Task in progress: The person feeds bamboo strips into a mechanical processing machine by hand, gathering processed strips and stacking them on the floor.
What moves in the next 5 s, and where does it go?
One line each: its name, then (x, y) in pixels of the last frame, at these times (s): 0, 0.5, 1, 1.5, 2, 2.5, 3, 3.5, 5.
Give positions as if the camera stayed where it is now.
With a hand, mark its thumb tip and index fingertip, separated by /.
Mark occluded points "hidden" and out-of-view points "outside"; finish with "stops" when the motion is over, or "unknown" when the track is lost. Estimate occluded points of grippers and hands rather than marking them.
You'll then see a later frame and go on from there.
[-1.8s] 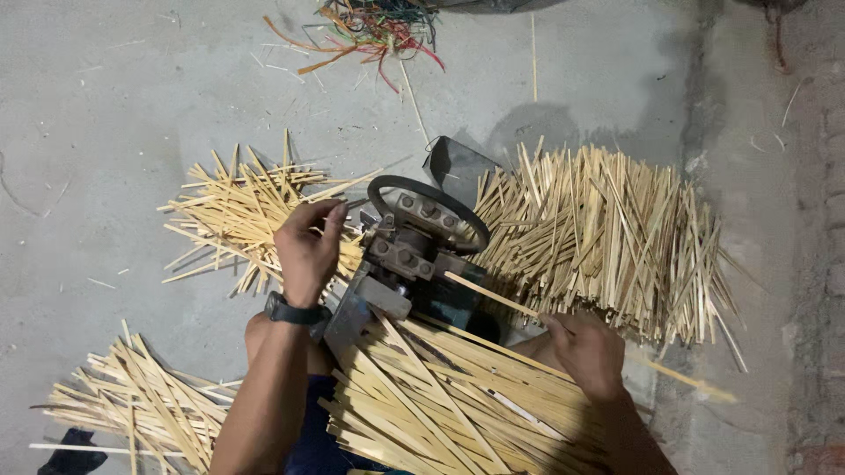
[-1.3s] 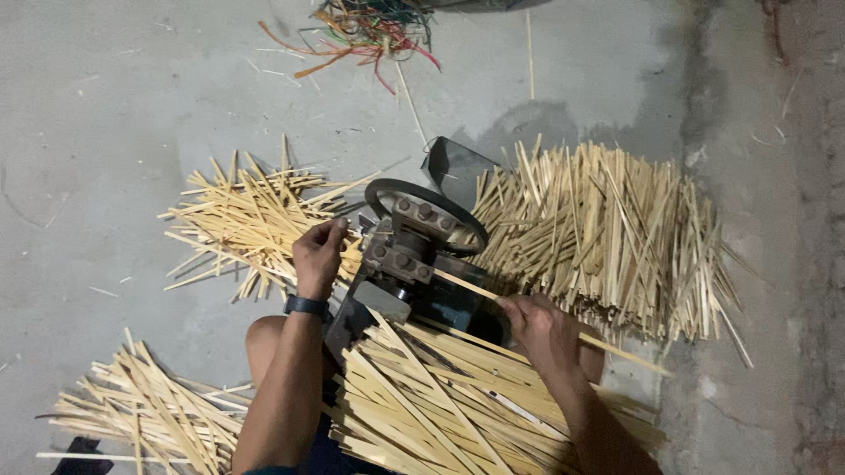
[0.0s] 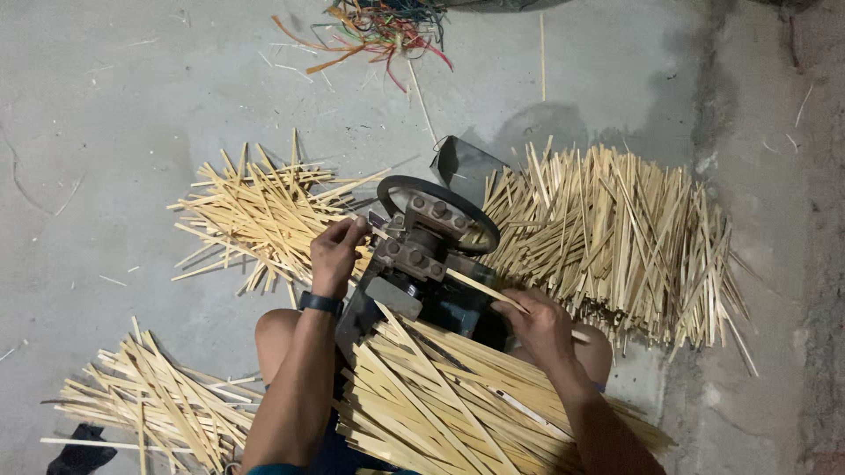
bamboo strip: (462, 280) (310, 139) (586, 330) (453, 271) (205, 123) (270, 148) (263, 138) hidden hidden
bamboo strip: hidden hidden hidden hidden (549, 357) (545, 316) (270, 147) hidden hidden
bunch of thin bamboo strips: hidden hidden hidden hidden hidden hidden hidden (527, 301) (318, 160)
left hand: (361, 221)/(363, 225) (320, 157)/(323, 139) (378, 219)/(377, 207) (366, 218)/(362, 219) (310, 171)/(323, 173) (324, 208)/(323, 203) (331, 190)/(328, 182) (488, 301)/(505, 297) (360, 199)/(364, 203)
right hand: (497, 305)/(504, 292) (502, 309)/(511, 289) (572, 322)/(573, 325) (520, 304)/(517, 305) (527, 345)/(523, 349) (533, 315)/(531, 308) (507, 321)/(508, 310) (531, 283)/(521, 283) (517, 343)/(518, 331)

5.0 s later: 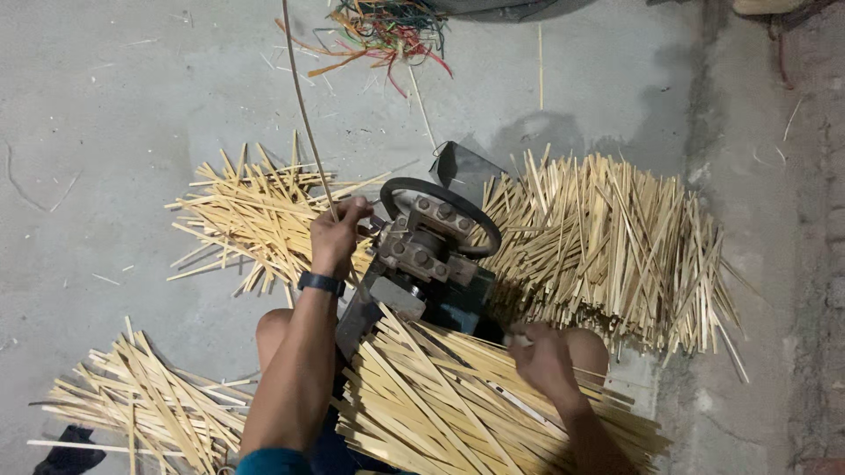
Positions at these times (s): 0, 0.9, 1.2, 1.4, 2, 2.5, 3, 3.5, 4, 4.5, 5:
bunch of thin bamboo strips: (317, 161) (323, 163) (286, 160) (242, 141) (268, 171) (281, 213) (265, 154) (263, 187) (288, 185) (270, 171) (257, 180)
bamboo strip: (528, 354) (470, 285) (267, 154) (232, 130) (224, 161) hidden hidden hidden hidden hidden hidden
bamboo strip: hidden hidden (530, 356) (533, 356) (567, 347) (522, 307) (245, 147) hidden hidden hidden hidden
bamboo strip: hidden hidden hidden hidden hidden hidden hidden (572, 332) (473, 282) (263, 154) hidden
left hand: (358, 199)/(362, 204) (362, 217)/(364, 221) (340, 197)/(347, 205) (292, 170)/(303, 164) (292, 184)/(314, 188) (305, 199)/(302, 201) (318, 182)/(329, 190) (279, 188)/(300, 188) (347, 210)/(352, 215) (282, 183)/(300, 178) (300, 205)/(310, 225)
right hand: (513, 343)/(514, 332) (504, 307)/(504, 300) (505, 338)/(507, 332) (503, 350)/(508, 350) (560, 345)/(557, 349) (520, 307)/(518, 302) (504, 351)/(505, 352) (565, 333)/(567, 327) (507, 305)/(508, 298) (520, 364)/(517, 357) (577, 341)/(569, 334)

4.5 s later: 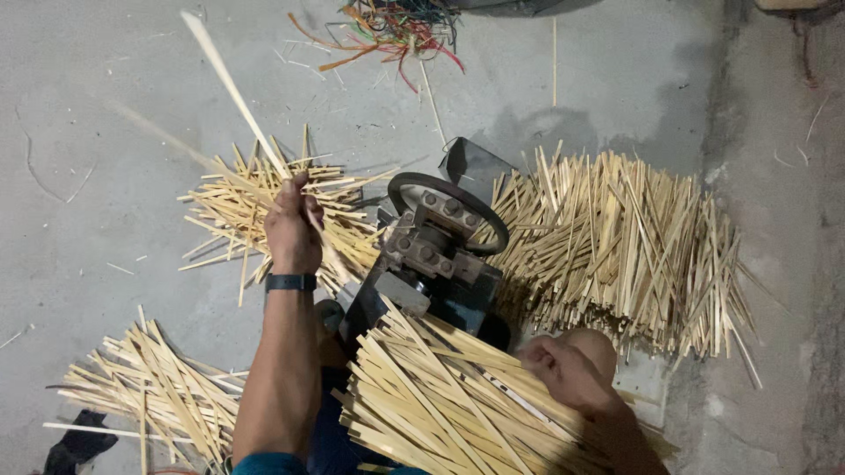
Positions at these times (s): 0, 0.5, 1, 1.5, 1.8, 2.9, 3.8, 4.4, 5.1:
bunch of thin bamboo strips: (275, 169) (262, 178) (292, 162) (212, 143) (230, 177) (273, 167) (287, 169) (440, 203) (301, 154)
bamboo strip: hidden (586, 343) (470, 278) (233, 138) hidden hidden hidden hidden hidden
bamboo strip: hidden hidden hidden (538, 368) (561, 364) (255, 151) hidden hidden hidden
left hand: (287, 181)/(305, 176) (305, 203)/(315, 223) (356, 210)/(357, 213) (294, 170)/(308, 182) (274, 177)/(298, 177) (342, 195)/(349, 208) (345, 210)/(346, 213) (401, 225)/(422, 202) (351, 196)/(343, 193)
right hand: (524, 365)/(522, 358) (583, 343)/(575, 336) (512, 304)/(509, 301) (518, 370)/(516, 362) (552, 363)/(549, 361) (520, 361)/(519, 358) (519, 309)/(518, 296) (523, 317)/(535, 288) (538, 313)/(540, 312)

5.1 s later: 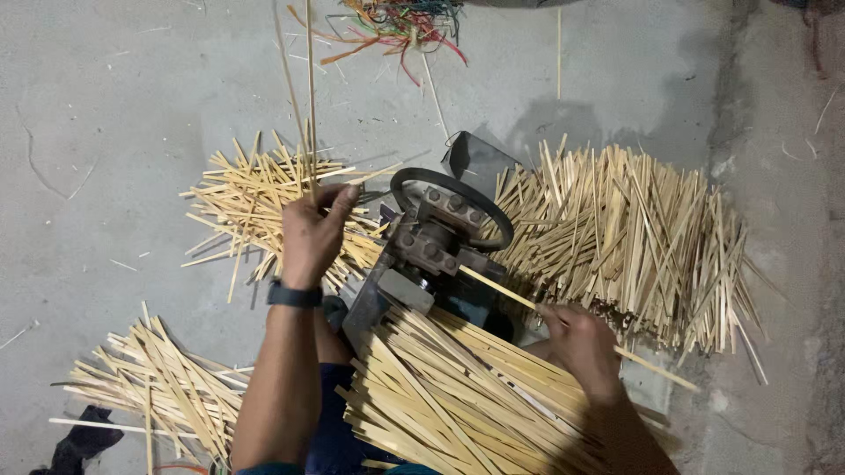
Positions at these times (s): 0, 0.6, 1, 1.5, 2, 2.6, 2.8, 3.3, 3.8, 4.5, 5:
bunch of thin bamboo strips: (306, 152) (282, 154) (252, 178) (262, 203) (253, 210) (301, 151) (269, 133) (259, 167) (306, 171) (497, 291) (300, 145)
bamboo strip: (578, 329) (270, 137) (234, 168) hidden hidden hidden hidden hidden hidden hidden hidden
bamboo strip: hidden hidden hidden (591, 342) (574, 327) (263, 132) hidden hidden hidden hidden hidden
bamboo strip: hidden hidden hidden hidden hidden hidden hidden (562, 343) (486, 282) hidden hidden
left hand: (355, 194)/(348, 191) (349, 187)/(355, 196) (297, 175)/(317, 170) (292, 184)/(310, 184) (293, 204)/(270, 211) (358, 190)/(364, 197) (319, 163)/(330, 158) (283, 178)/(292, 186) (363, 205)/(364, 209) (470, 281)/(489, 275) (343, 180)/(342, 184)
right hand: (542, 313)/(544, 313) (525, 352)/(524, 355) (525, 372)/(525, 363) (578, 338)/(576, 333) (535, 314)/(537, 305) (523, 316)/(524, 312) (519, 325)/(519, 316) (551, 345)/(543, 342) (516, 304)/(517, 292) (538, 301)/(552, 267) (557, 319)/(555, 317)

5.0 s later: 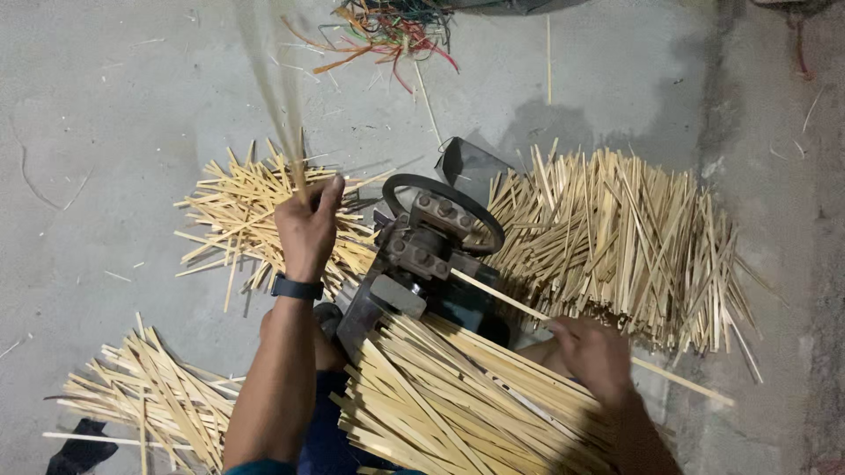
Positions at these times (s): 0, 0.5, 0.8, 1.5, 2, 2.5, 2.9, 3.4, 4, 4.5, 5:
bunch of thin bamboo strips: (293, 152) (303, 160) (241, 160) (266, 182) (280, 174) (498, 287) (346, 160) (286, 174) (276, 157) (220, 172) (284, 191)
bamboo strip: (591, 338) (367, 228) hidden hidden hidden hidden hidden hidden hidden hidden hidden
bamboo strip: hidden hidden (551, 370) (565, 329) (293, 171) hidden hidden hidden hidden hidden hidden
bamboo strip: hidden hidden hidden hidden hidden hidden (571, 334) (573, 328) (260, 140) hidden hidden
bamboo strip: hidden hidden hidden hidden hidden hidden hidden hidden hidden (554, 358) (493, 287)
left hand: (336, 185)/(336, 190) (358, 204)/(363, 211) (288, 162)/(292, 153) (294, 190)/(307, 205) (336, 201)/(340, 205) (454, 292)/(462, 280) (362, 199)/(361, 189) (335, 224)/(332, 228) (331, 183)/(338, 196) (276, 182)/(297, 183) (333, 209)/(333, 215)
right hand: (552, 320)/(549, 317) (516, 335)/(518, 313) (530, 362)/(522, 359) (529, 315)/(523, 313) (510, 316)/(510, 314) (518, 313)/(534, 280) (567, 331)/(565, 331) (562, 324)/(562, 327) (516, 367)/(520, 368) (554, 359)/(547, 353) (519, 308)/(514, 294)

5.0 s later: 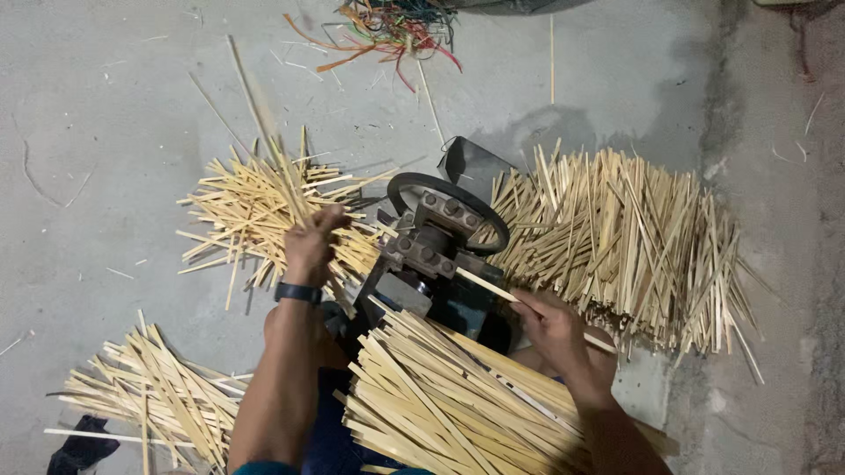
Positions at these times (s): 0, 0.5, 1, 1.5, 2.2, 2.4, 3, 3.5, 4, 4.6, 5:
bunch of thin bamboo strips: (288, 191) (246, 141) (524, 291) (317, 167) (439, 221) (543, 343) (358, 173) (296, 182) (304, 182) (301, 177) (294, 179)
bamboo strip: hidden hidden (573, 330) (510, 301) hidden hidden hidden hidden hidden hidden hidden
bamboo strip: hidden hidden hidden hidden hidden hidden hidden hidden (546, 372) (580, 340) (391, 240)
left hand: (337, 210)/(337, 216) (305, 156)/(312, 155) (464, 277)/(486, 266) (362, 216)/(356, 219) (415, 247)/(436, 224) (479, 313)/(481, 319) (366, 228)/(369, 231) (333, 225)/(336, 235) (336, 217)/(338, 225) (341, 207)/(347, 215) (356, 214)/(360, 218)
right hand: (521, 310)/(515, 296) (520, 325)/(523, 305) (540, 319)/(538, 307) (530, 313)/(535, 316) (525, 326)/(537, 300) (529, 341)/(519, 322) (523, 309)/(519, 308) (515, 376)/(518, 366) (539, 364)/(537, 364) (578, 343)/(576, 335) (539, 321)/(546, 343)

